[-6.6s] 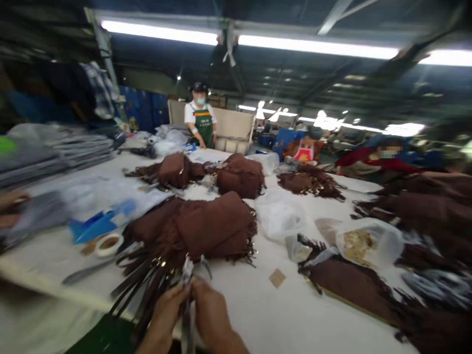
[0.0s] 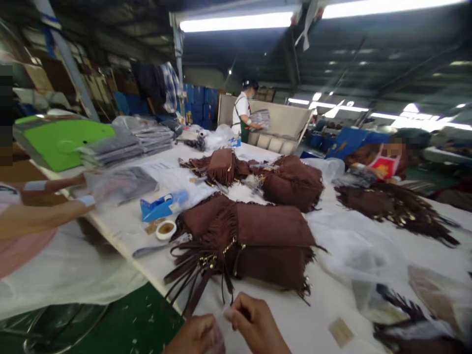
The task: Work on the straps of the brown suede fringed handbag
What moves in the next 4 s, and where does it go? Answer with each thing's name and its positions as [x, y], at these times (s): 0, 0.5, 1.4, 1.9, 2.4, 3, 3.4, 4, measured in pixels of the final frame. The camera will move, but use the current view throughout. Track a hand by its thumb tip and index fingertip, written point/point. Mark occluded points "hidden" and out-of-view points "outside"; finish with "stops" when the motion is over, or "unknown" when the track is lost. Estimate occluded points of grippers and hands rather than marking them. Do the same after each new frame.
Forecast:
brown suede fringed handbag: [265, 228] [265, 228] [267, 228] [268, 229] [269, 228] [262, 236] [261, 239] [261, 242]
small clear plastic sleeve: [220, 329] [210, 317] [227, 286] [231, 281] [235, 276] [226, 294] [233, 291] [236, 289]
right hand: [230, 314]/[233, 327] [237, 267]/[238, 276] [237, 260]/[239, 265] [238, 259]/[239, 263] [238, 261]/[241, 266] [241, 254]/[239, 270] [240, 261]/[235, 276] [241, 264]/[241, 286]

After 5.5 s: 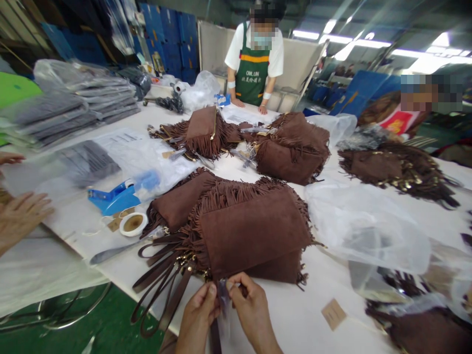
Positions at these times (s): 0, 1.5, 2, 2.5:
brown suede fringed handbag: [252, 229] [250, 230] [256, 219] [249, 230]
left hand: [219, 283]/[223, 282] [228, 282]/[228, 277] [234, 200]/[232, 197] [229, 252]/[229, 256]

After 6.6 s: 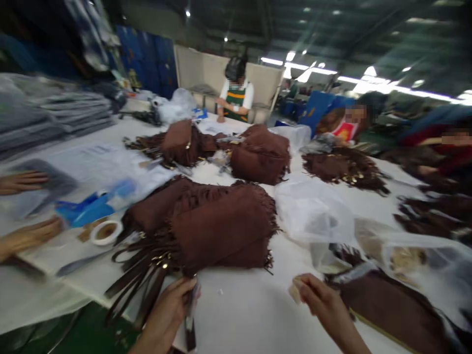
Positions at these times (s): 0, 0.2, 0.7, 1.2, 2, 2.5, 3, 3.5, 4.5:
small clear plastic sleeve: hidden [182, 309] [182, 308] [183, 299] [184, 300] [183, 301] [183, 298] [181, 301] [179, 304]
right hand: [294, 284]/[295, 296] [218, 299]/[216, 308] [198, 284]/[196, 294] [200, 280]/[198, 289] [200, 286]/[195, 283] [198, 284]/[193, 294] [205, 282]/[200, 285] [192, 281]/[197, 290] [183, 279]/[190, 286]

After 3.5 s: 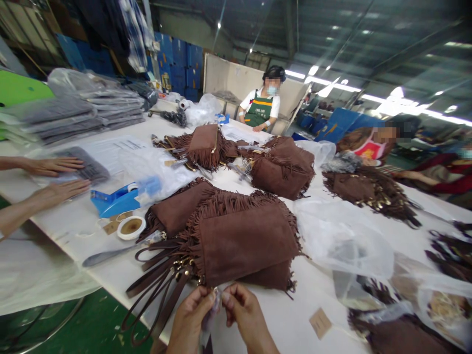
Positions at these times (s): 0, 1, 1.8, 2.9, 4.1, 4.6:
brown suede fringed handbag: [246, 238] [245, 240] [246, 243] [245, 246] stops
small clear plastic sleeve: [211, 311] [208, 313] [205, 328] [207, 321] [204, 329] [211, 327]
left hand: [215, 291]/[214, 300] [213, 293]/[213, 286] unknown
right hand: [223, 292]/[225, 302] [213, 288]/[216, 295] [220, 294]/[215, 292] [213, 302]/[212, 313] [213, 311]/[209, 315] [212, 335]/[210, 334]

